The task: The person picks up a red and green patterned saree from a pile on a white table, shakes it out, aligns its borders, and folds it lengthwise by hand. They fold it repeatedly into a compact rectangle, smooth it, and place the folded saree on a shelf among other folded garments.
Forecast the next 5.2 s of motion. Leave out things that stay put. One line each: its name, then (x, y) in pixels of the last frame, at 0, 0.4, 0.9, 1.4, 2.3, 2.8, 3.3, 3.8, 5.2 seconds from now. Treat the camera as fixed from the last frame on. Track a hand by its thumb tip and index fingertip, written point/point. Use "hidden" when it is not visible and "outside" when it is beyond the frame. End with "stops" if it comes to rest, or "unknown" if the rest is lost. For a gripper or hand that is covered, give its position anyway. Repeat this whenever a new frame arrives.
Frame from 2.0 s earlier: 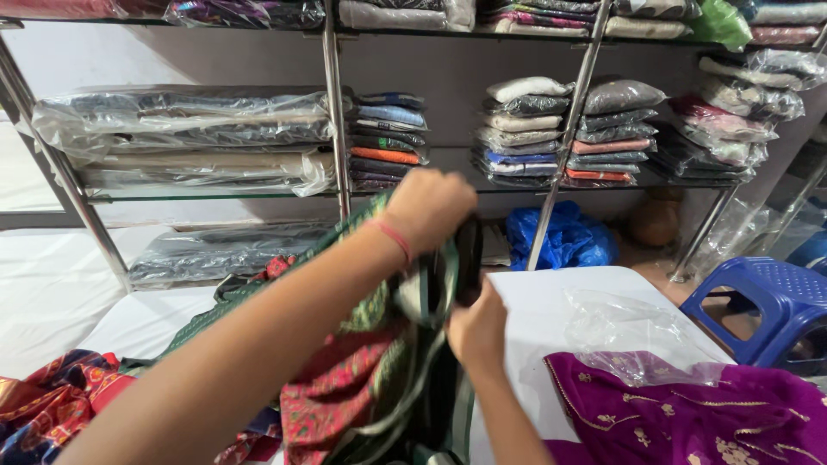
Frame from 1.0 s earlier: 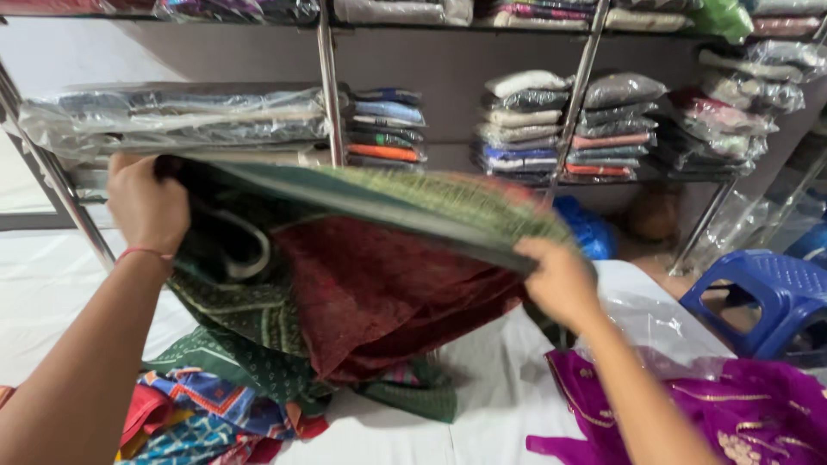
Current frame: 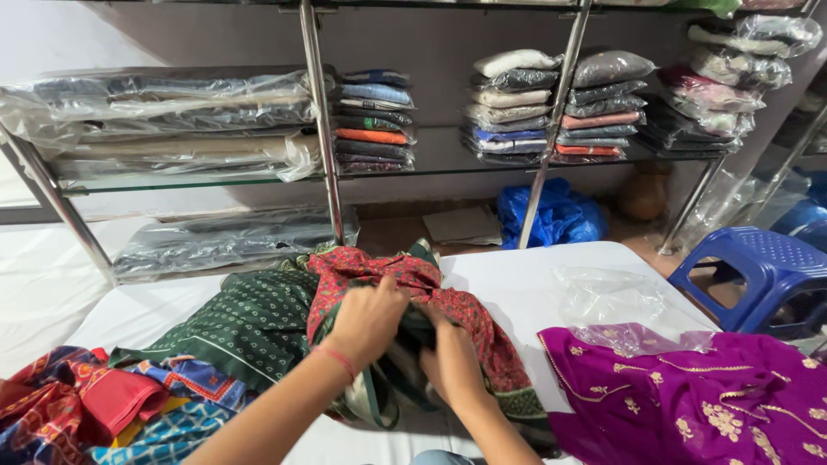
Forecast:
red and green patterned saree: (388, 329) (358, 314) (344, 317) (336, 323) (329, 147) outside (364, 10) (362, 114) (369, 409)
left hand: (386, 306)/(391, 298) (287, 217)/(295, 194) (263, 216)/(269, 193) (247, 211)/(249, 179) outside outside outside (181, 10)/outside (405, 362)/(439, 334)
right hand: (433, 350)/(426, 306) (454, 438)/(458, 403) (432, 428)/(431, 410) (446, 416)/(450, 405) (593, 10)/(574, 20) outside outside outside (468, 364)/(470, 342)

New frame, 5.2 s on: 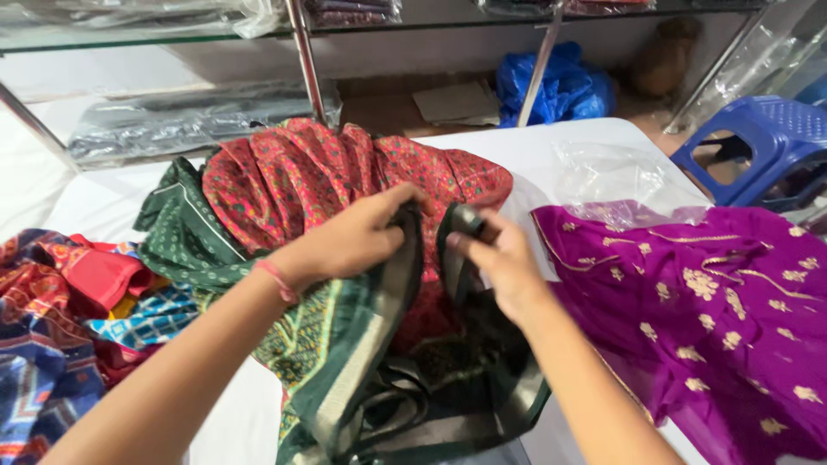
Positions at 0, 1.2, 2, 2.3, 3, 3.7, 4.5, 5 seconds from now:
red and green patterned saree: (362, 284) (330, 125) outside outside outside outside (372, 144) (378, 225)
left hand: (395, 238)/(431, 210) outside outside unknown
right hand: (460, 241)/(463, 220) (497, 259)/(502, 244) outside unknown

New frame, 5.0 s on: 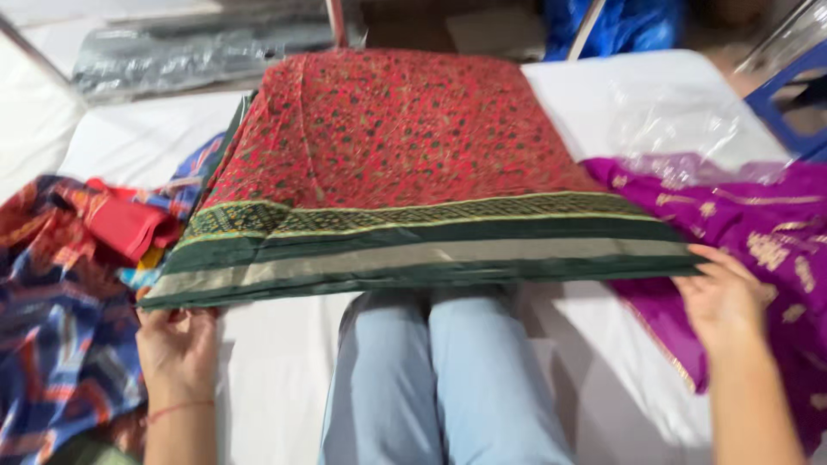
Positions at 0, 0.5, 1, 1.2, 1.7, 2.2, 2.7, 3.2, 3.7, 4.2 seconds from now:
red and green patterned saree: (407, 174) (399, 210) (455, 208) (465, 218) (467, 216) (466, 219) (463, 213) (434, 210) (430, 206) (429, 156)
left hand: (165, 296)/(144, 291) (183, 366)/(178, 357) (420, 291)/(435, 272) (481, 335)/(500, 325) (486, 353)/(512, 336) (524, 377)/(522, 340) (531, 395)/(508, 341) (538, 406)/(544, 395) (386, 400)/(415, 350) (424, 233)/(426, 212)
right hand: (707, 267)/(696, 251) (513, 307)/(532, 273) (315, 419)/(347, 346) (316, 429)/(352, 379) (322, 421)/(365, 397) (518, 438)/(495, 424) (595, 327)/(566, 320) (400, 316)/(375, 279) (409, 382)/(409, 311) (452, 262)/(453, 227)

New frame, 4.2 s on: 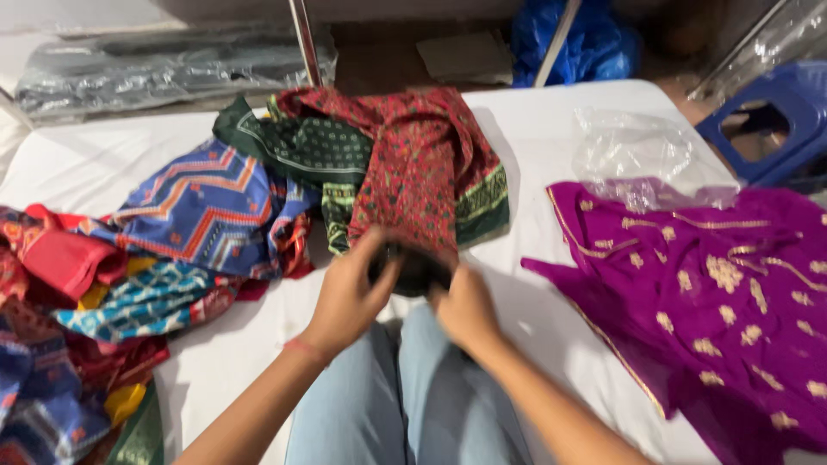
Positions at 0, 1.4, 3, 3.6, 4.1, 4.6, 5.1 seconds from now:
red and green patterned saree: (401, 181) outside outside outside outside outside outside
left hand: (395, 260)/(397, 239) outside outside outside outside outside outside

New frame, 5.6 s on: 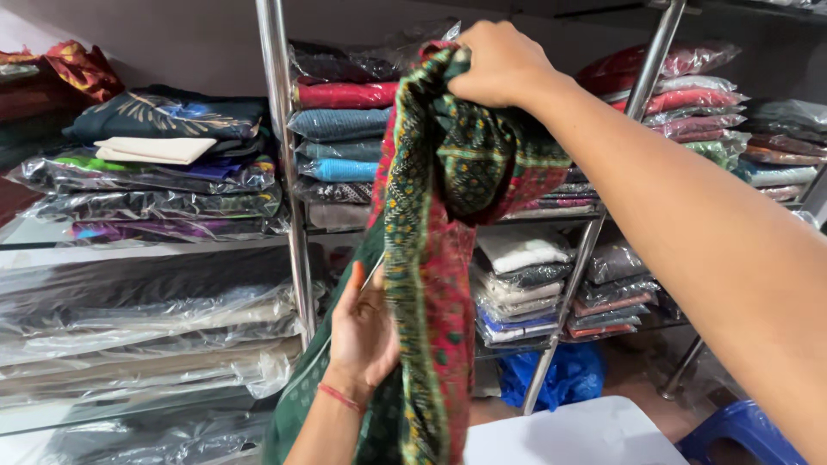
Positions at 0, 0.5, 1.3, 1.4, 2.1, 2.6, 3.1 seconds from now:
red and green patterned saree: (426, 258) (450, 236) (432, 226) (435, 227) (453, 237) (457, 247) (476, 240)
left hand: (372, 260)/(420, 253) (438, 258)/(460, 262) (396, 268)/(403, 241) (366, 324)/(384, 293) (403, 245)/(386, 222) (444, 276)/(424, 265) (448, 274)/(501, 276)
right hand: (460, 86)/(456, 60) (432, 34)/(439, 14) (484, 60)/(480, 24) (495, 56)/(493, 18) (482, 71)/(475, 35) (481, 67)/(480, 27) (472, 64)/(474, 38)

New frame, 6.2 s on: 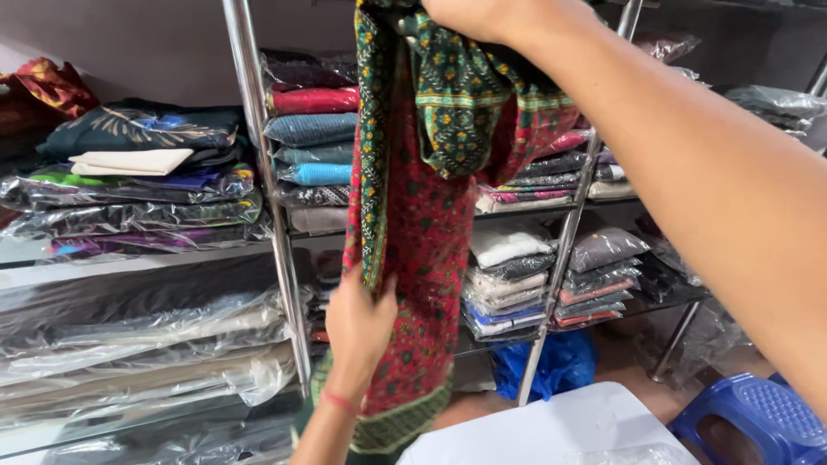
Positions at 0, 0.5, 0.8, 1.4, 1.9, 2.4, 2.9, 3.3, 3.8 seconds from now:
red and green patterned saree: (420, 220) (426, 219) (440, 225) (451, 263) outside outside outside outside outside
left hand: (392, 277)/(373, 264) (399, 263)/(386, 204) (409, 303)/(405, 281) (285, 365)/(282, 356) outside outside outside outside outside

